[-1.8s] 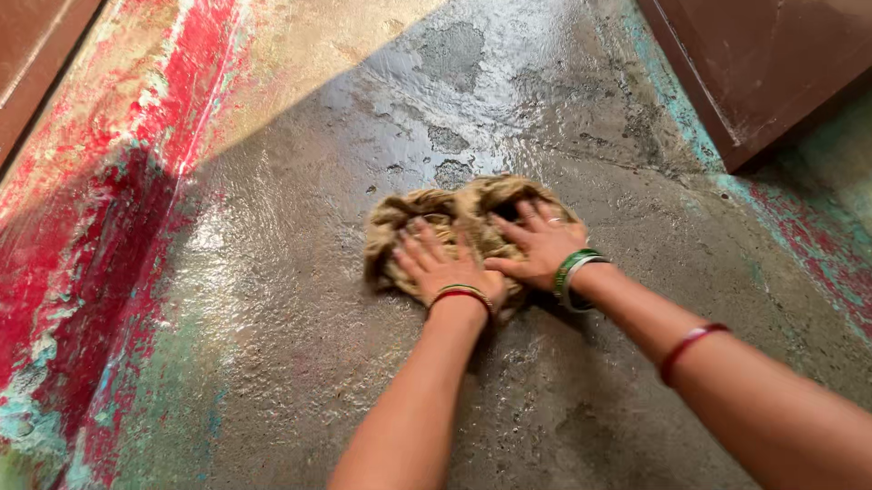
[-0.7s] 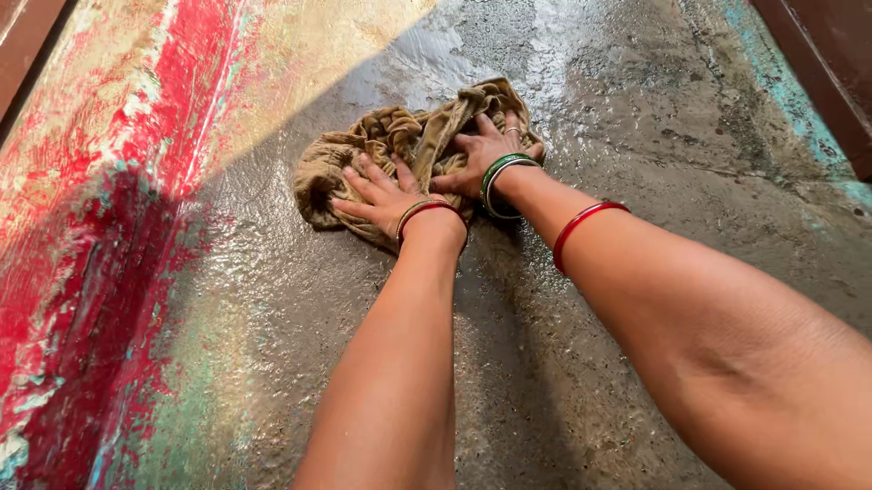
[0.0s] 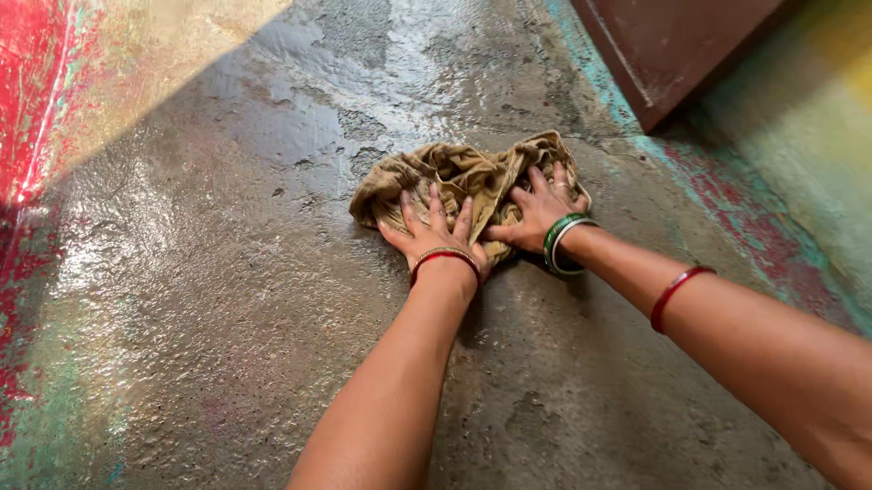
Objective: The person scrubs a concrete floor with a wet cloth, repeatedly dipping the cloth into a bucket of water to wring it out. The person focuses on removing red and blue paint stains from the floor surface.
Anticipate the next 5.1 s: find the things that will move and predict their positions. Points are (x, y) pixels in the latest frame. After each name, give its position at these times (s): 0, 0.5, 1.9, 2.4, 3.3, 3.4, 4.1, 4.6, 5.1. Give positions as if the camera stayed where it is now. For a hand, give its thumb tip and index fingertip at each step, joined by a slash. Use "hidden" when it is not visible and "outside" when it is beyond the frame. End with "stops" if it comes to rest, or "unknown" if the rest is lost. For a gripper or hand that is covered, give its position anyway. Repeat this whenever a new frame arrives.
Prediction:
tan cleaning cloth: (474, 193) (473, 293) (435, 224) (287, 268) (391, 277) (302, 282) (388, 128) (549, 246) (550, 227)
left hand: (476, 248)/(468, 199) (461, 369)/(474, 316) (431, 292)/(429, 240) (288, 389)/(265, 298) (377, 371)/(373, 286) (304, 388)/(282, 299) (410, 207)/(397, 126) (540, 350)/(560, 260) (553, 320)/(550, 240)
right hand: (492, 237)/(513, 195) (471, 365)/(498, 325) (432, 281)/(447, 237) (275, 367)/(288, 266) (395, 348)/(424, 302) (307, 359)/(319, 285) (408, 166)/(421, 120) (558, 307)/(570, 249) (545, 285)/(571, 242)

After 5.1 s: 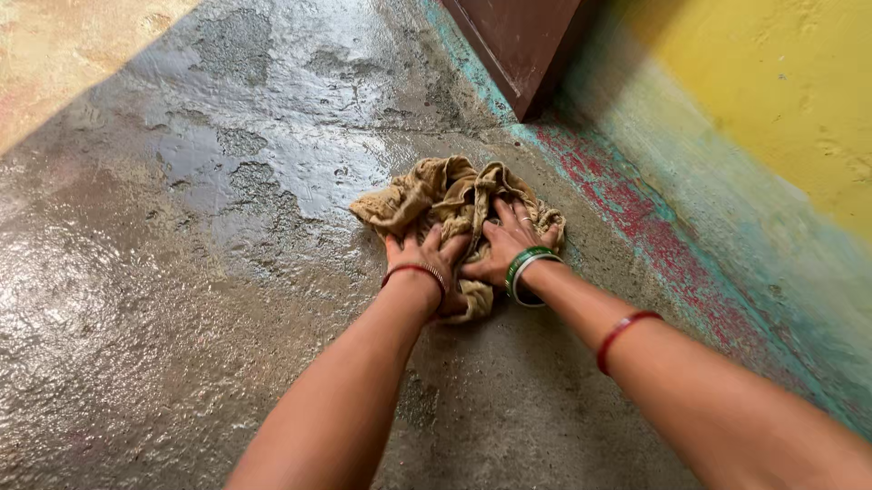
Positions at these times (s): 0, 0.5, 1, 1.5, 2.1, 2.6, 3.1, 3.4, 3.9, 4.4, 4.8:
tan cleaning cloth: (461, 218) (468, 209) (349, 242) (517, 253) (568, 251) (634, 349) (632, 314) (633, 306) (639, 347) (636, 339) (653, 333)
left hand: (472, 308)/(461, 230) (471, 277)/(469, 229) (349, 341)/(337, 254) (556, 357)/(542, 269) (595, 353)/(579, 261) (630, 485)/(637, 381) (633, 436)/(630, 341) (636, 425)/(629, 317) (653, 460)/(655, 354) (659, 449)/(669, 351) (674, 448)/(694, 344)
right hand: (464, 275)/(487, 230) (477, 262)/(492, 217) (345, 310)/(370, 260) (545, 317)/(562, 266) (582, 323)/(597, 270) (655, 462)/(663, 415) (639, 426)/(645, 364) (637, 379)/(646, 332) (668, 453)/(673, 423) (671, 438)/(681, 417) (691, 434)/(701, 413)

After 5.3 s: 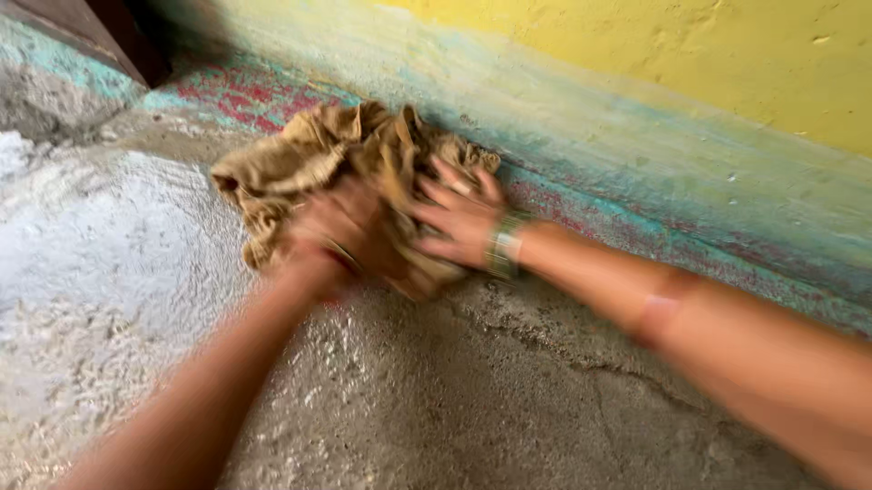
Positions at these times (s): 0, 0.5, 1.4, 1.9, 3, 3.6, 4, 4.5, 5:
tan cleaning cloth: (357, 177) (392, 184) (390, 208) (286, 164) (319, 239) (238, 261) (188, 322) outside outside
left hand: (411, 292)/(376, 196) (443, 292)/(427, 195) (395, 328)/(408, 266) (351, 247)/(300, 170) (375, 363)/(341, 274) (307, 359)/(226, 272) (268, 377)/(197, 304) outside outside
right hand: (421, 253)/(414, 214) (470, 261)/(463, 211) (443, 295)/(432, 227) (336, 221)/(322, 155) (373, 335)/(356, 258) (289, 322)/(291, 258) (250, 354)/(233, 280) outside outside

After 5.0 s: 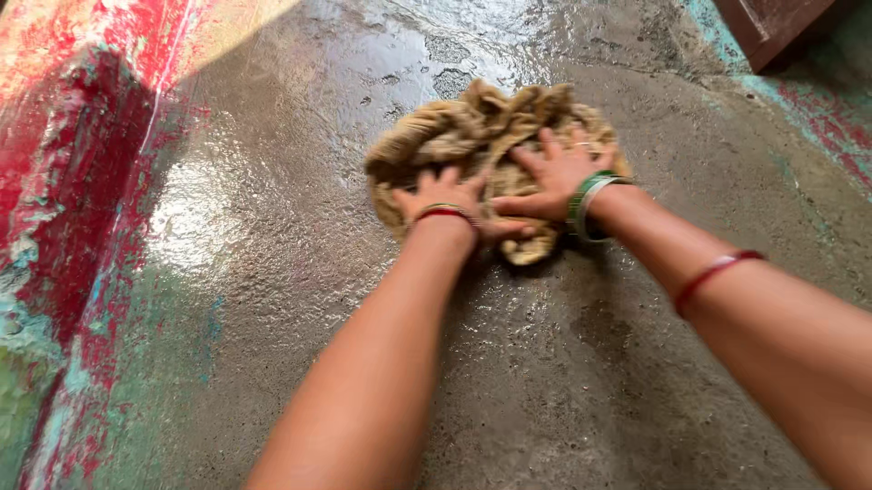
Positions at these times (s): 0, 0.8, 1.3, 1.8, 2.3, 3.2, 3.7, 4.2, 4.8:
tan cleaning cloth: (493, 161) (437, 194) (427, 329) (545, 300) (501, 220) (581, 195) (616, 331) (708, 228) (816, 299)
left hand: (533, 242)/(487, 170) (490, 267)/(442, 188) (540, 399)/(471, 326) (559, 416)/(540, 287) (585, 294)/(516, 204) (596, 247)/(544, 156) (561, 345)/(549, 316) (734, 237)/(704, 186) (855, 292)/(822, 249)
right hand: (495, 214)/(513, 153) (454, 244)/(464, 181) (524, 375)/(491, 306) (560, 387)/(570, 330) (556, 268)/(561, 210) (584, 244)/(585, 193) (587, 421)/(609, 348) (734, 286)/(751, 243) (796, 356)/(819, 303)

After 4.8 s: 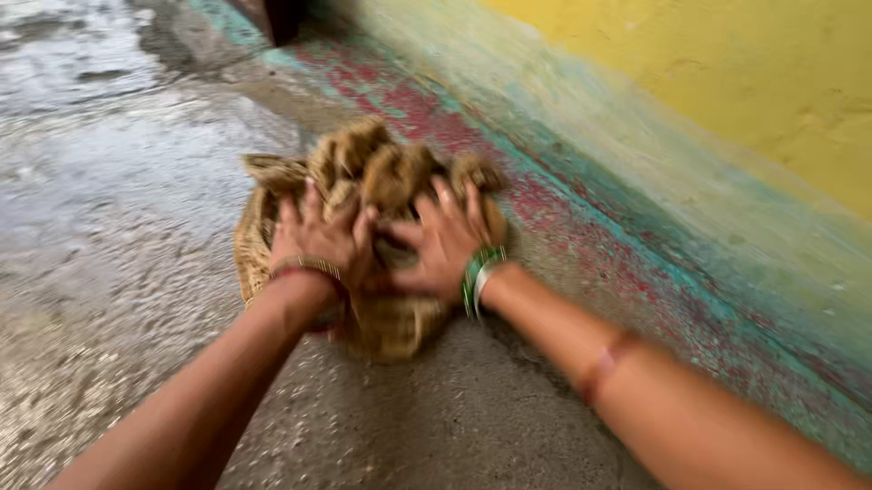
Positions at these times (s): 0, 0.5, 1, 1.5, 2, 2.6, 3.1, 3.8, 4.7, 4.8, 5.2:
tan cleaning cloth: (371, 229) (515, 243) (329, 254) (312, 313) (128, 308) (155, 244) (111, 471) (77, 461) (281, 341) (326, 361) (268, 217)
left hand: (373, 213)/(355, 186) (530, 261)/(513, 238) (336, 294)/(283, 243) (278, 368)/(255, 304) (64, 368)/(2, 326) (68, 308)/(46, 271) outside outside (278, 392)/(221, 330) (326, 391)/(274, 326) (273, 214)/(236, 186)
right hand: (380, 284)/(390, 223) (552, 301)/(559, 262) (289, 338)/(312, 265) (319, 330)/(352, 249) (95, 356)/(85, 310) (85, 305)/(117, 244) outside outside (316, 418)/(282, 325) (362, 414)/(327, 307) (311, 238)/(293, 167)

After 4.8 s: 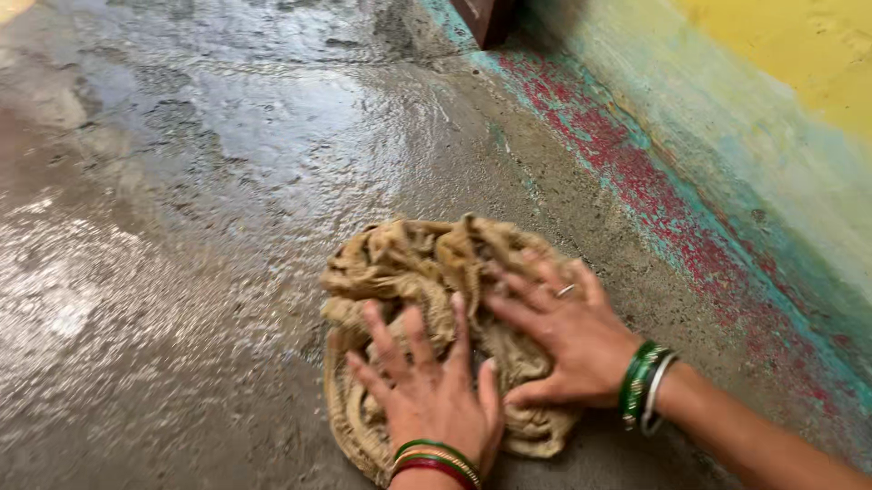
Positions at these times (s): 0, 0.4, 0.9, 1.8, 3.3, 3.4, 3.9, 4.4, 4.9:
tan cleaning cloth: (447, 333) (431, 187) (629, 306) hidden hidden hidden hidden hidden hidden
left hand: (486, 364)/(453, 290) (469, 186)/(437, 152) (675, 348)/(637, 300) unknown
right hand: (510, 396)/(494, 286) (478, 216)/(473, 145) (664, 351)/(673, 285) unknown

